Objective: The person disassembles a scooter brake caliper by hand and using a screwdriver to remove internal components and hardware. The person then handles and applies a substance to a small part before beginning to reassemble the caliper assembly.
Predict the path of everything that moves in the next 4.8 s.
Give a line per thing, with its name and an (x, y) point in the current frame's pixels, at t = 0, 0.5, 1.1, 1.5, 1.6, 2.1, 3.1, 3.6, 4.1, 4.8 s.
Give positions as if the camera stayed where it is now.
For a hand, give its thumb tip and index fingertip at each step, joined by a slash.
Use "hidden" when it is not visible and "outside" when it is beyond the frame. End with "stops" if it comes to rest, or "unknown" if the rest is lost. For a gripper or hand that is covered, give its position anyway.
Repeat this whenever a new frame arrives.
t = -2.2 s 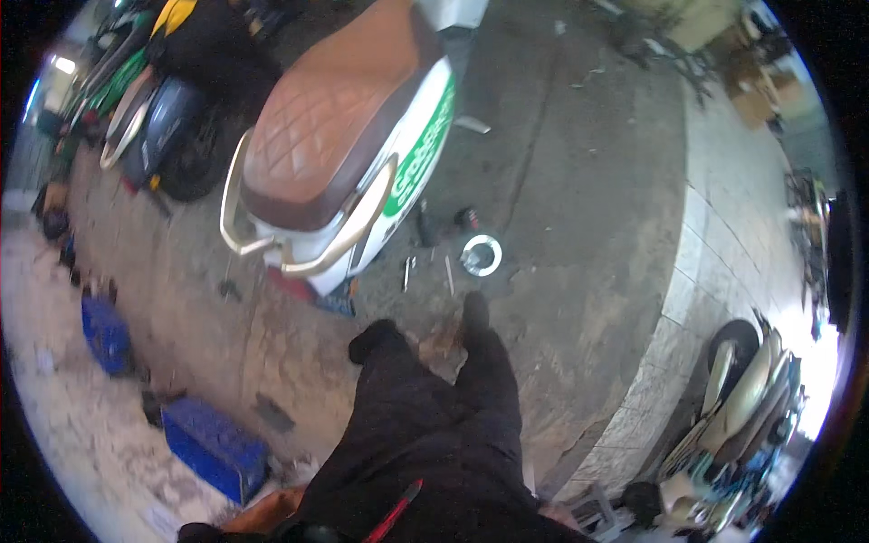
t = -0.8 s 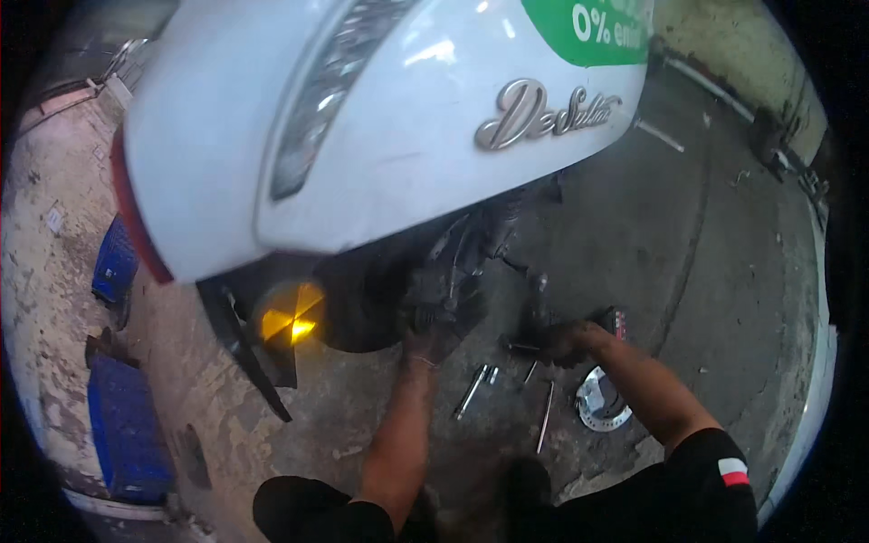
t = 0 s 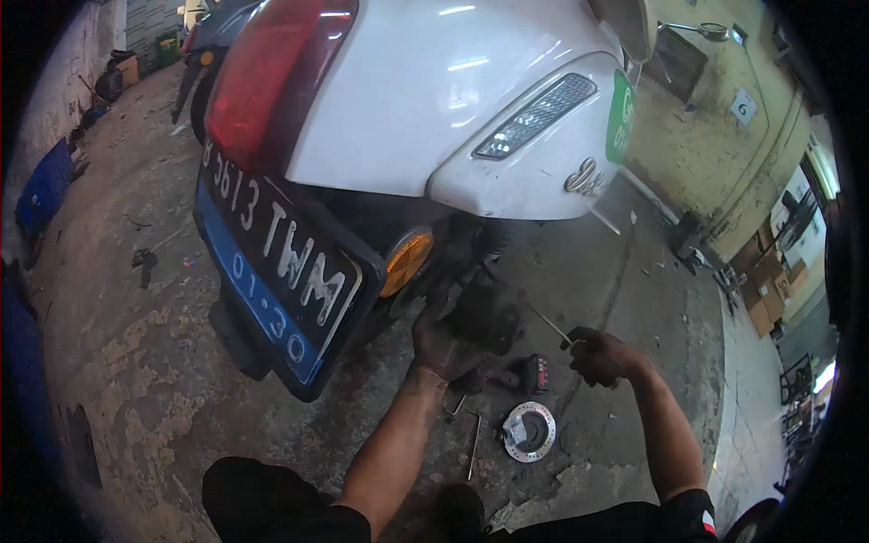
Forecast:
flathead screwdriver with yellow-black handle: (565, 337) (585, 373) (545, 371) (529, 363) (527, 363) (520, 365) (519, 355) (516, 353) (518, 355) (501, 351)
dark metal brake caliper: (483, 318) (463, 289) (518, 284) (519, 292) (518, 293) (513, 292) (508, 290) (512, 293) (511, 291) (495, 296)
left hand: (440, 292)/(476, 276) (413, 271)/(466, 234) (491, 273)/(494, 262) (500, 285)/(504, 269) (501, 287)/(504, 270) (506, 279)/(510, 268) (515, 283)/(514, 281) (518, 284)/(514, 278) (538, 295)/(516, 273) (513, 300)/(498, 278)
right hand: (570, 363)/(561, 348) (625, 424)/(619, 382) (575, 421)/(576, 376) (567, 416)/(560, 382) (567, 417)/(562, 385) (556, 401)/(548, 378) (540, 366)/(537, 372) (537, 396)/(536, 394) (529, 397)/(536, 373) (515, 402)/(514, 370)

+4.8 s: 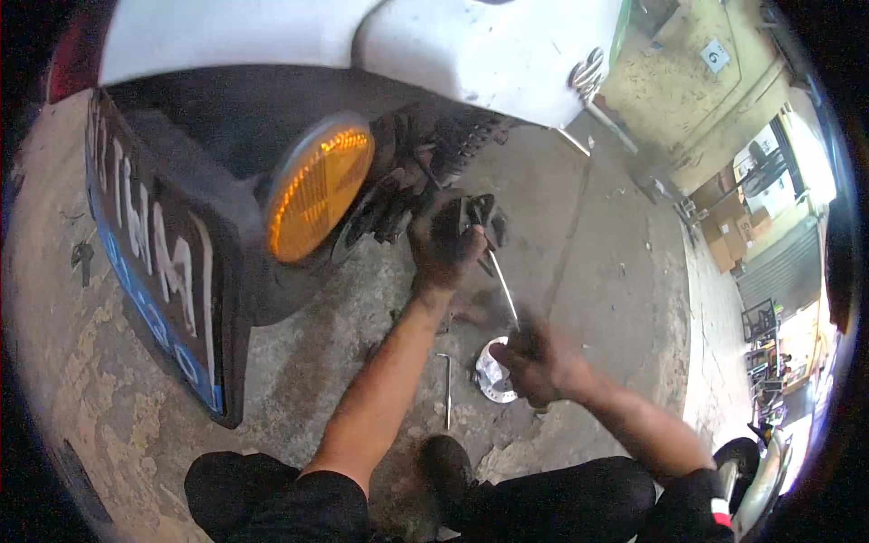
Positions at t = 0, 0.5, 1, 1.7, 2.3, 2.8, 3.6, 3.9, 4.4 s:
flathead screwdriver with yellow-black handle: (513, 312) (553, 334) (518, 317) (442, 383) (382, 396) (382, 396) hidden hidden hidden
dark metal brake caliper: (471, 223) (486, 223) (465, 234) (374, 259) (393, 276) (397, 272) (419, 269) (430, 272) (443, 260)
long L-shaped hex key: hidden hidden hidden (426, 345) hidden hidden (463, 262) (462, 275) (453, 259)
left hand: (496, 228)/(473, 200) (481, 216)/(470, 189) (470, 242)/(469, 224) (336, 234)/(400, 210) (352, 246)/(389, 228) (372, 238)/(410, 225) (394, 247)/(418, 232) (411, 247)/(427, 233) (450, 260)/(444, 248)
right hand: (505, 348)/(498, 309) (524, 350)/(533, 327) (526, 352)/(528, 332) (424, 416)/(432, 392) (424, 364)/(416, 348) (428, 370)/(418, 358) (479, 274)/(479, 262) (477, 280)/(478, 275) (490, 286)/(490, 280)

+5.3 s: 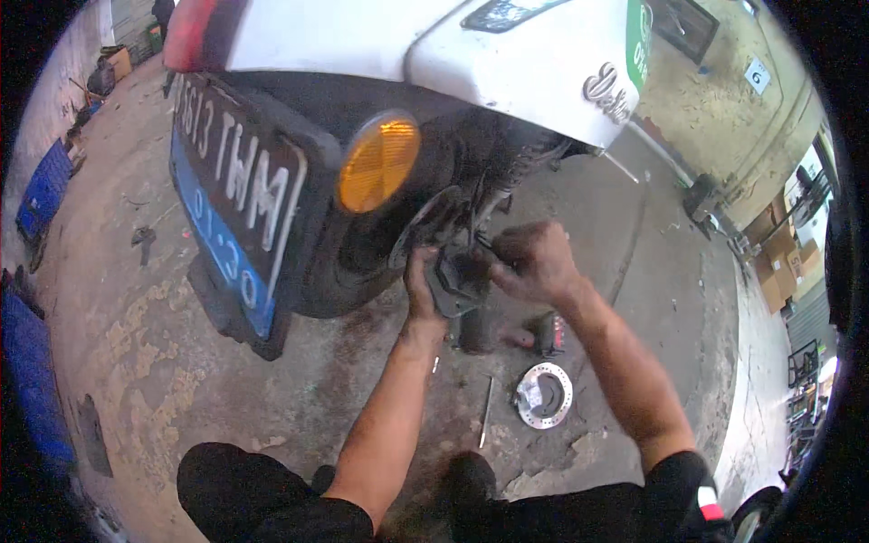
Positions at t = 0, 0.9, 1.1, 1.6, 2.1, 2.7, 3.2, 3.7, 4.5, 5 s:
dark metal brake caliper: (462, 277) (479, 293) (466, 298) (473, 300) (476, 300) (463, 294) (463, 290) (467, 291) (464, 285) (474, 293)
long L-shaped hex key: (486, 246) (467, 330) (460, 337) (485, 328) (517, 308) (518, 286) (531, 281) (525, 293) (542, 297) (518, 275)
left hand: (432, 241)/(471, 235) (457, 270)/(473, 256) (456, 275)/(469, 258) (456, 277)/(469, 259) (468, 275)/(477, 253) (445, 271)/(464, 259) (445, 265)/(470, 252) (446, 265)/(469, 255) (443, 258)/(470, 252) (451, 270)/(474, 258)
right hand: (495, 251)/(517, 254) (510, 370)/(511, 358) (501, 323)/(496, 311) (494, 369)/(493, 359) (529, 350)/(516, 337) (543, 291)/(544, 274) (510, 314)/(506, 288) (507, 284)/(504, 276) (537, 308)/(551, 299) (530, 301)/(521, 283)

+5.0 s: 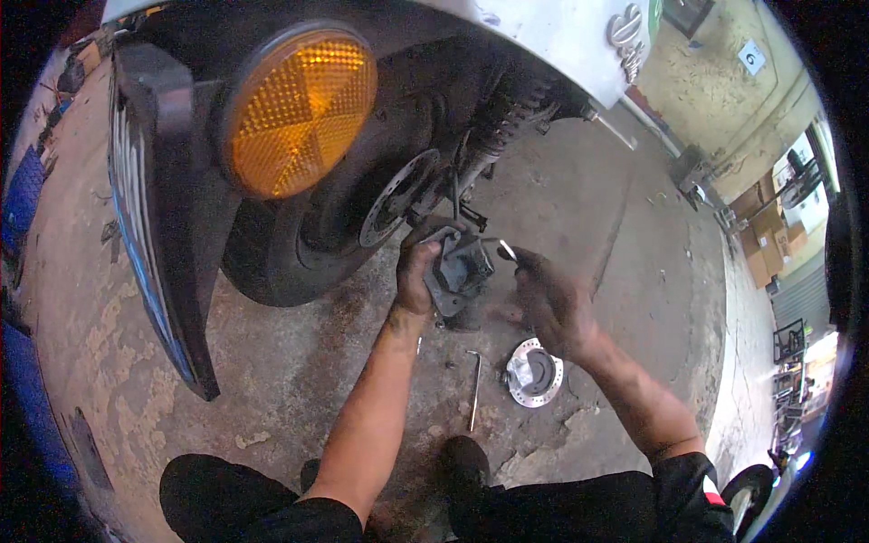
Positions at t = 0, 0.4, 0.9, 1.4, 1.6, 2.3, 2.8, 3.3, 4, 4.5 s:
dark metal brake caliper: (459, 271) (462, 269) (443, 261) (450, 263) (454, 266) (451, 259) (445, 271) (465, 267) stops
long L-shaped hex key: (511, 252) (505, 262) (486, 250) (489, 252) (488, 253) (496, 227) (467, 290) (518, 284) (508, 284) (503, 253)
left hand: (432, 246)/(457, 232) (437, 242)/(459, 228) (421, 229)/(447, 221) (426, 231)/(451, 219) (429, 239)/(455, 224) (432, 230)/(459, 219) (439, 247)/(450, 228) (446, 250)/(460, 227) stops
right hand: (524, 282)/(512, 260) (521, 296)/(511, 266) (504, 295)/(489, 242) (512, 286)/(490, 254) (509, 288)/(491, 257) (495, 201)/(503, 197) (444, 346)/(462, 317) (504, 343)/(494, 323) (512, 331)/(488, 311) (545, 270)/(527, 246)

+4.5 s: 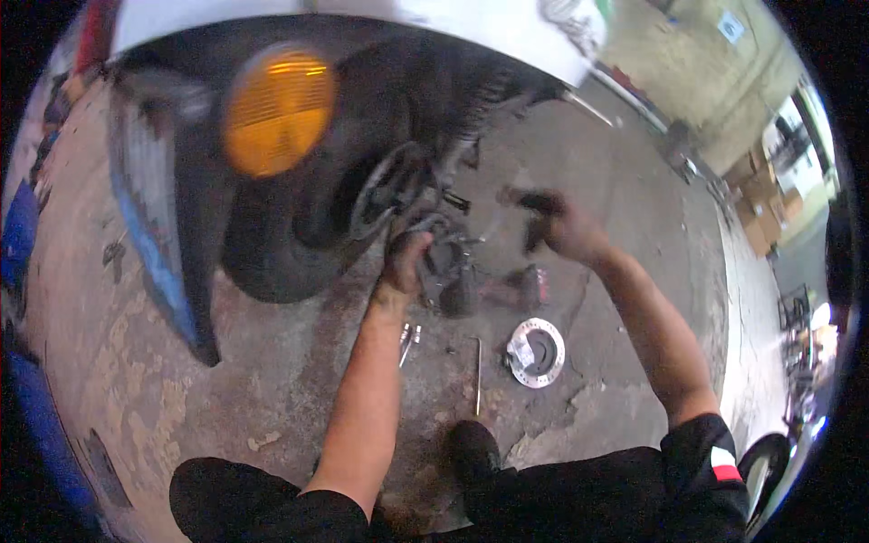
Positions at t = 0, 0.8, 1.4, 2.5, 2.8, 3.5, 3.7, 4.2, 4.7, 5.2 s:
dark metal brake caliper: (444, 255) (412, 250) (443, 250) (422, 250) (424, 252) (431, 248) (430, 249) (428, 244) (437, 238) (441, 240)
long L-shaped hex key: (483, 233) (372, 291) (456, 171) (465, 308) (469, 296) (487, 239) (489, 229) (481, 245) (478, 224) (496, 206)
small metal caliper pin: hidden hidden hidden (451, 323) (409, 361) (409, 361) (409, 361) (409, 361) (409, 361) hidden
left hand: (432, 233)/(439, 206) (404, 242)/(420, 218) (422, 235)/(432, 205) (396, 222)/(417, 209) (400, 225)/(420, 211) (406, 224)/(426, 208) (403, 223)/(428, 209) (401, 222)/(428, 209) (406, 218)/(431, 207) (405, 213)/(434, 203)
right hand: (526, 246)/(506, 225) (479, 286)/(459, 274) (508, 276)/(494, 247) (461, 314)/(461, 308) (473, 312)/(464, 306) (546, 214)/(548, 203) (545, 208)/(547, 197) (524, 255)/(528, 235) (492, 252)/(523, 201) (519, 177)/(518, 169)

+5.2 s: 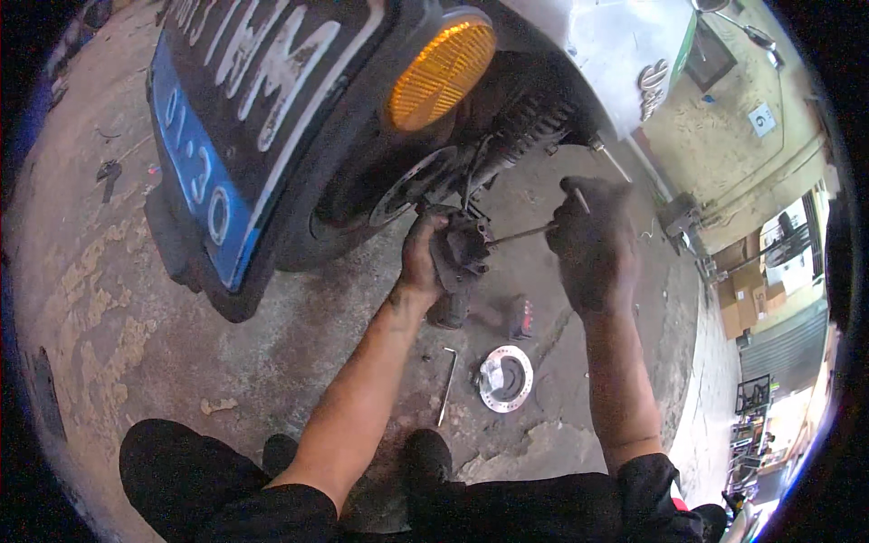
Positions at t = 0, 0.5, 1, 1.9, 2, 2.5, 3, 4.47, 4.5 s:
dark metal brake caliper: (462, 250) (462, 246) (460, 249) (459, 248) (467, 249) (482, 242) (469, 250) (456, 247) (454, 247)
long L-shaped hex key: (532, 232) (534, 226) (522, 235) (526, 233) (533, 234) (550, 220) (527, 232) (531, 228) (533, 224)
left hand: (436, 214)/(464, 212) (430, 209)/(466, 215) (436, 217)/(462, 212) (437, 214)/(466, 216) (439, 215)/(466, 216) (455, 213)/(475, 210) (450, 220)/(470, 218) (434, 215)/(460, 206) (434, 215)/(460, 205)
right hand: (561, 212)/(560, 204) (587, 216)/(574, 198) (575, 211)/(566, 196) (599, 197)/(580, 191) (589, 210)/(575, 201) (625, 184)/(600, 170) (613, 207)/(593, 179) (593, 198)/(576, 179) (596, 194)/(573, 176)

